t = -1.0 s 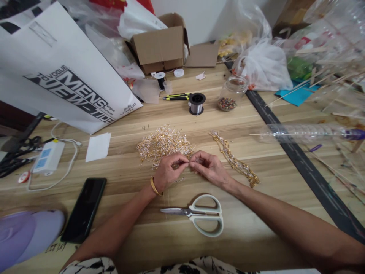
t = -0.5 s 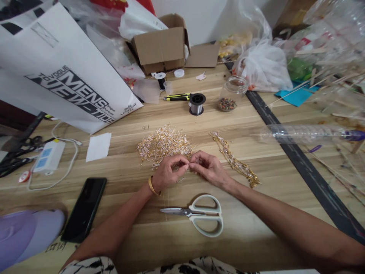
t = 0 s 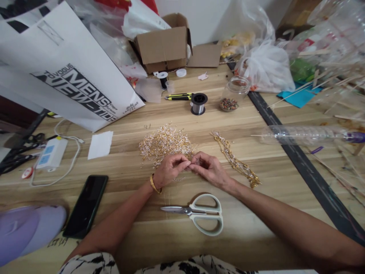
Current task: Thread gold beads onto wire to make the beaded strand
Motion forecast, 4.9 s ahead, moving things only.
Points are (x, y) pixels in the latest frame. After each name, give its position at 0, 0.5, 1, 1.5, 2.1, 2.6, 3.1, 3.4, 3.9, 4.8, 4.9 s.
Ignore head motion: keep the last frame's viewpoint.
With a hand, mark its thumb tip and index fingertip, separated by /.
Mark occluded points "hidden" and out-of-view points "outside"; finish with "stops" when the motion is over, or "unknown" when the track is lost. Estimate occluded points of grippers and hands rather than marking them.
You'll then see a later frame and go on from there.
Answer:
thin beading wire with threaded beads: (190, 164) (191, 162) (190, 164) (190, 164) (190, 164) (190, 163) (192, 157) stops
left hand: (191, 163)/(189, 169) (189, 161)/(186, 167) (192, 164)/(188, 169) (190, 162)/(187, 169) (190, 162)/(188, 168) (190, 161)/(188, 166) (184, 156)/(185, 158) (185, 158)/(186, 160) (187, 162)/(187, 164) (189, 160)/(187, 162) (189, 160)/(187, 163)
right hand: (189, 167)/(193, 167) (193, 162)/(193, 165) (189, 169)/(191, 167) (191, 165)/(191, 164) (190, 167)/(191, 167) (191, 165)/(191, 167) (196, 157)/(197, 160) stops

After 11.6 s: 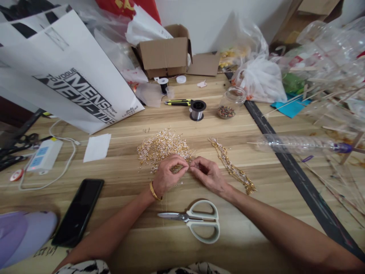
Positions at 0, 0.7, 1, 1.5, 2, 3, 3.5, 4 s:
right hand: (190, 169)/(191, 170) (191, 169)/(191, 171) (190, 170)/(191, 172) (189, 172)/(188, 173) stops

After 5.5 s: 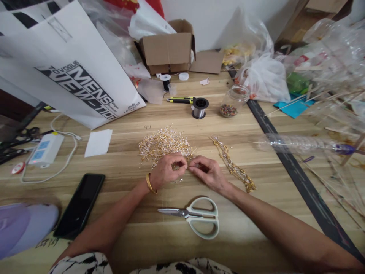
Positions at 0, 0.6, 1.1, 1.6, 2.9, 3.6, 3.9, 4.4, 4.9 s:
left hand: (185, 167)/(186, 171) (189, 165)/(188, 163) (189, 166)/(187, 169) (186, 165)/(185, 168) (186, 165)/(184, 167) (185, 163)/(186, 166) (186, 163)/(186, 163) stops

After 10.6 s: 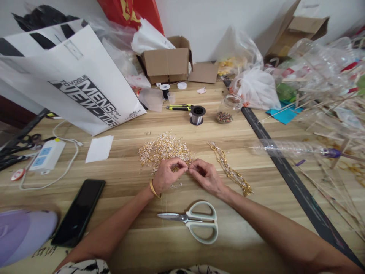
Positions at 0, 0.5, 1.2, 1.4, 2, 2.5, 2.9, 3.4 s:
thin beading wire with threaded beads: (188, 168) (189, 167) (189, 170) (189, 169) (188, 166) (190, 167) (187, 173) (179, 184)
left hand: (187, 169)/(187, 170) (187, 167)/(187, 167) (189, 168)/(188, 168) (188, 168)/(187, 167) (183, 164)/(184, 165) (187, 167)/(186, 168) (181, 162)/(184, 163) (179, 157)/(181, 160)
right hand: (189, 171)/(190, 172) (192, 167)/(191, 168) (189, 172)/(191, 171) (190, 171)/(191, 172) (191, 168)/(192, 169) (192, 167)/(193, 168) (191, 171)/(191, 174) (188, 185)/(185, 185)

